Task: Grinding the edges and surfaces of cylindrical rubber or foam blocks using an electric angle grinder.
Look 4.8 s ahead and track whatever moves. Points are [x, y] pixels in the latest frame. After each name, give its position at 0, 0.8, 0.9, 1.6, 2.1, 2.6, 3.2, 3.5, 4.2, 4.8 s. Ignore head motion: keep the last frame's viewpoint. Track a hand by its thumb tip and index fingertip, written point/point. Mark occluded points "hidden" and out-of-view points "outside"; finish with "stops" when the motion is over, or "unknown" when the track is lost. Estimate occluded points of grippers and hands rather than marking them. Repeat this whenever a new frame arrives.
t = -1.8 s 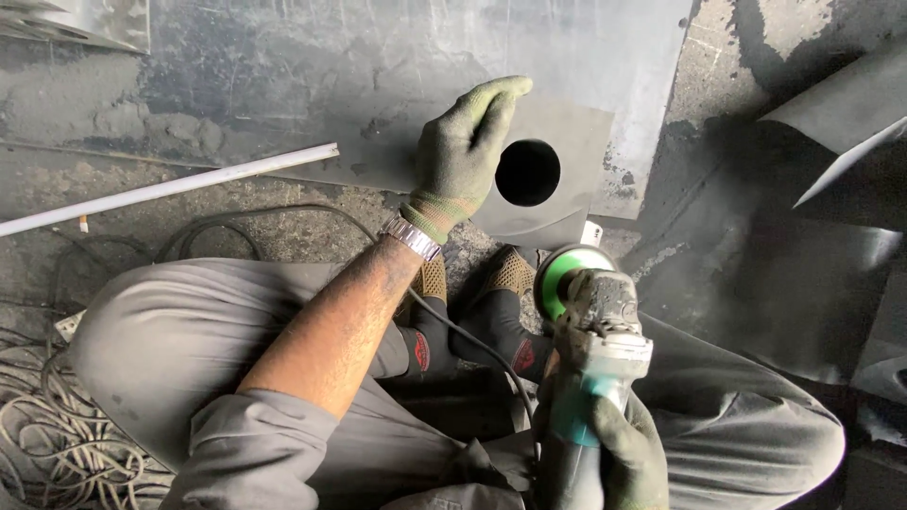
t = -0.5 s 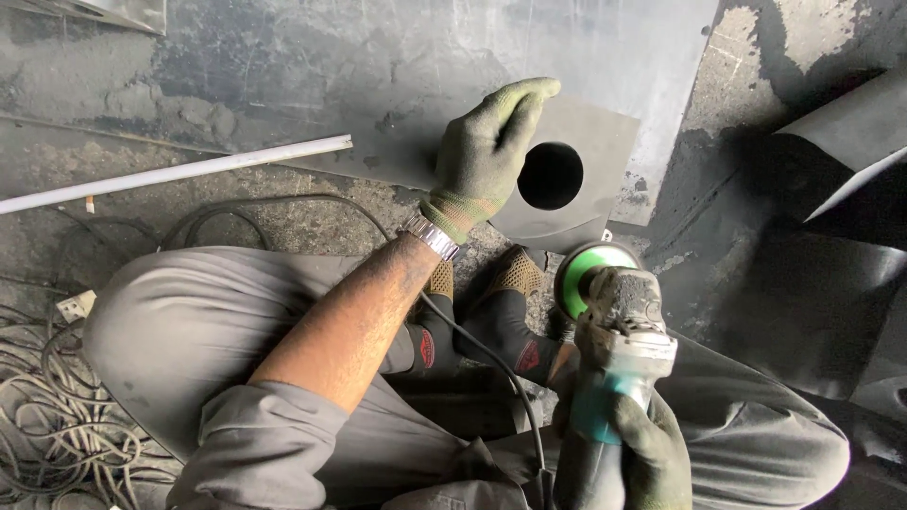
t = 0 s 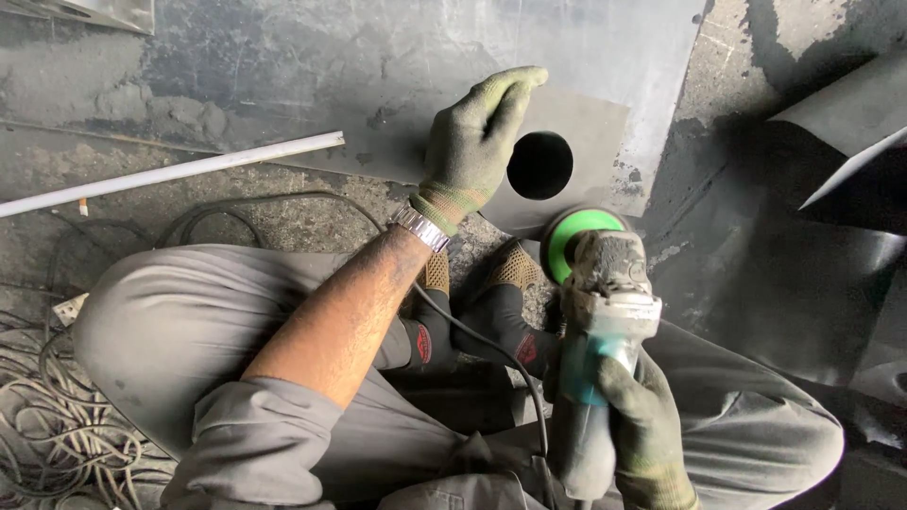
teal angle grinder with green disc: [601, 333] [601, 332] [597, 316] [598, 341] [593, 342] [590, 340] [559, 324] [616, 346] [645, 361] [577, 345]
right hand: [611, 377]/[595, 341] [612, 374]/[600, 340] [607, 362]/[594, 329] [602, 376]/[592, 339] [597, 381]/[587, 343] [597, 379]/[587, 341] [571, 367]/[561, 328] [618, 385]/[606, 345] [656, 406]/[638, 368] [591, 386]/[580, 344]

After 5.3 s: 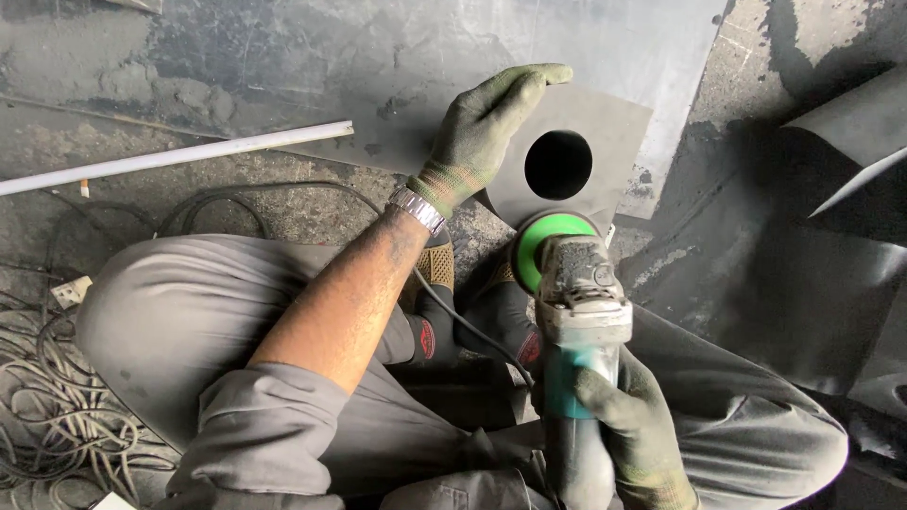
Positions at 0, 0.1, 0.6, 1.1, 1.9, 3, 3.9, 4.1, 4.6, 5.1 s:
teal angle grinder with green disc: [580, 340] [612, 349] [630, 353] [641, 357] [606, 333] [699, 328] [640, 302] [651, 303] [636, 304] [608, 300]
right hand: [596, 386]/[587, 345] [610, 388]/[600, 349] [636, 397]/[622, 355] [648, 398]/[628, 361] [627, 377]/[610, 338] [710, 355]/[692, 310] [640, 330]/[624, 306] [643, 329]/[631, 303] [636, 331]/[629, 308] [612, 335]/[610, 307]

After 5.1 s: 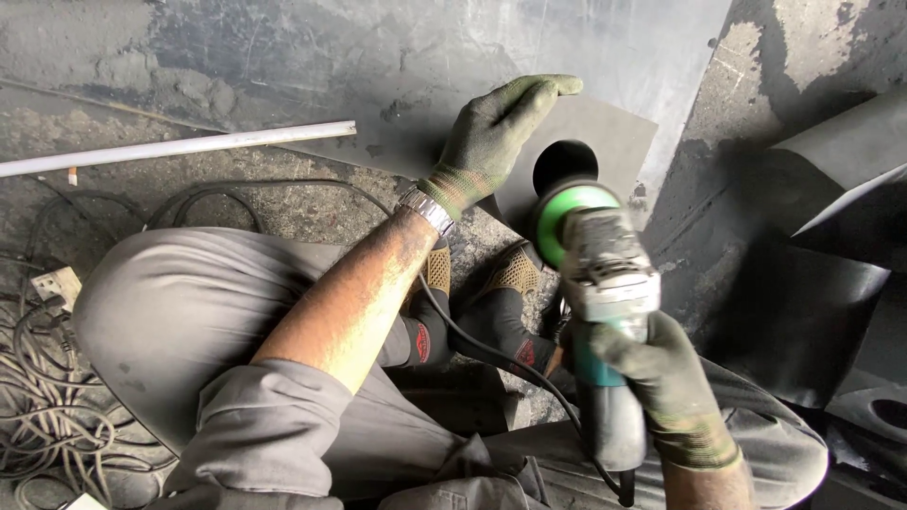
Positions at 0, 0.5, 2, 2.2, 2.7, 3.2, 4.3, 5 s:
teal angle grinder with green disc: [607, 309] [611, 311] [646, 343] [642, 340] [649, 342] [661, 344] [658, 351] [647, 337]
right hand: [610, 343]/[608, 315] [615, 343]/[607, 315] [642, 369]/[624, 337] [642, 368]/[627, 335] [643, 372]/[631, 338] [662, 374]/[649, 339] [665, 381]/[645, 342] [655, 367]/[646, 334]

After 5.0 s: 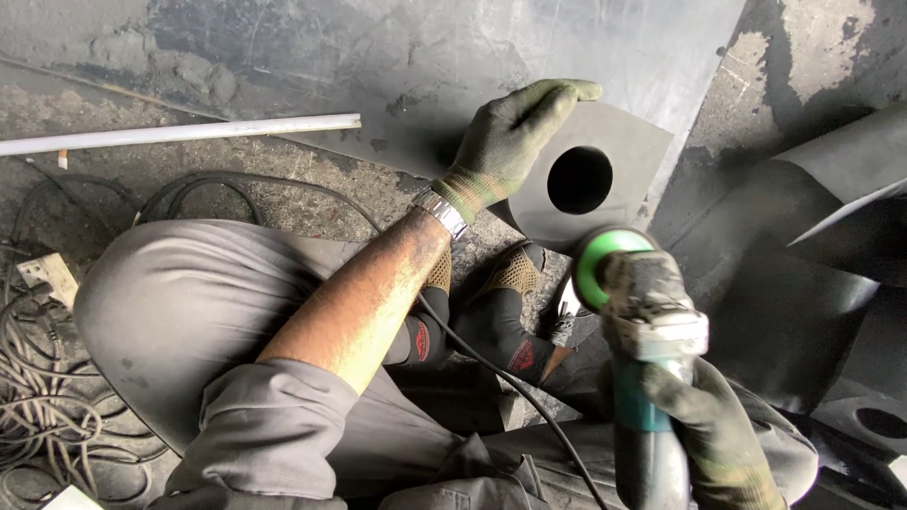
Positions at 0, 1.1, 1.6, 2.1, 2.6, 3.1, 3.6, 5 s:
teal angle grinder with green disc: [649, 351] [687, 343] [636, 350] [630, 346] [630, 349] [638, 356] [653, 357] [639, 363]
right hand: [657, 382]/[647, 348] [698, 368]/[671, 342] [649, 378]/[642, 355] [652, 382]/[651, 355] [638, 383]/[637, 354] [644, 388]/[637, 364] [661, 391]/[654, 363] [650, 395]/[642, 367]

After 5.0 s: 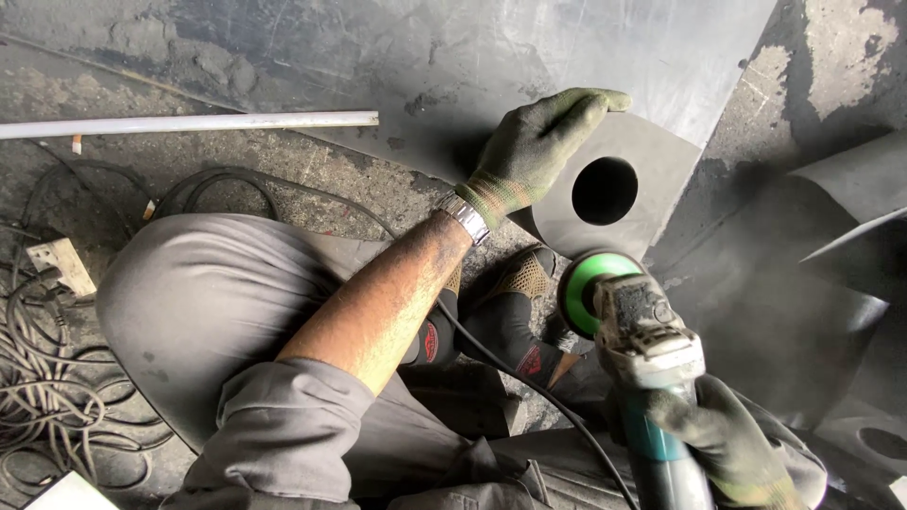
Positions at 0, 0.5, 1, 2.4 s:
teal angle grinder with green disc: [652, 373] [719, 392] [717, 446] [675, 468]
gray D-shaped rubber block with hole: [609, 190] [616, 195] [634, 213] [634, 213]
left hand: [596, 105]/[619, 101] [605, 108]/[626, 106] [659, 366]/[681, 283] [706, 257]/[739, 180]
right hand: [663, 406]/[654, 377] [728, 449]/[711, 416] outside [711, 485]/[655, 433]

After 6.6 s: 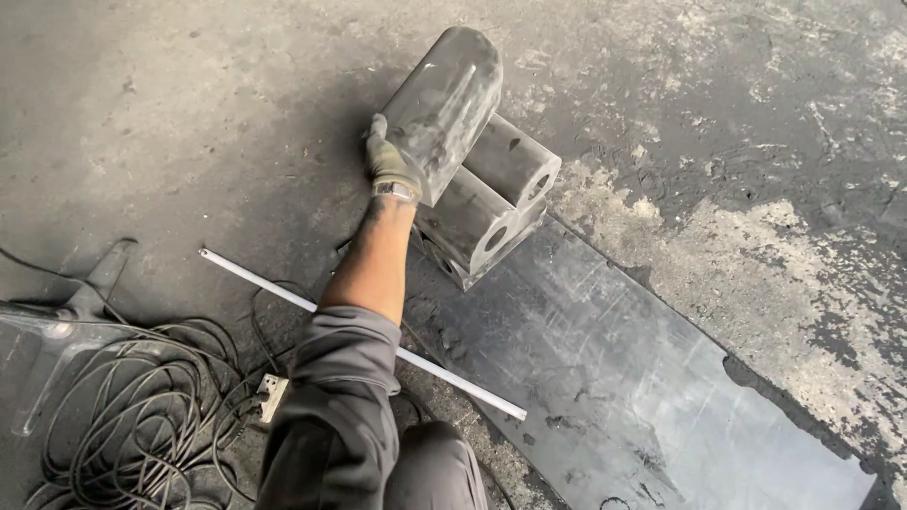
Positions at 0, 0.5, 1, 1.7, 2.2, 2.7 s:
gray D-shaped rubber block with hole: [442, 113] [453, 100] [481, 156] hidden hidden hidden
left hand: [375, 116]/[389, 120] [394, 97]/[400, 112] [526, 241]/[526, 244] outside outside outside

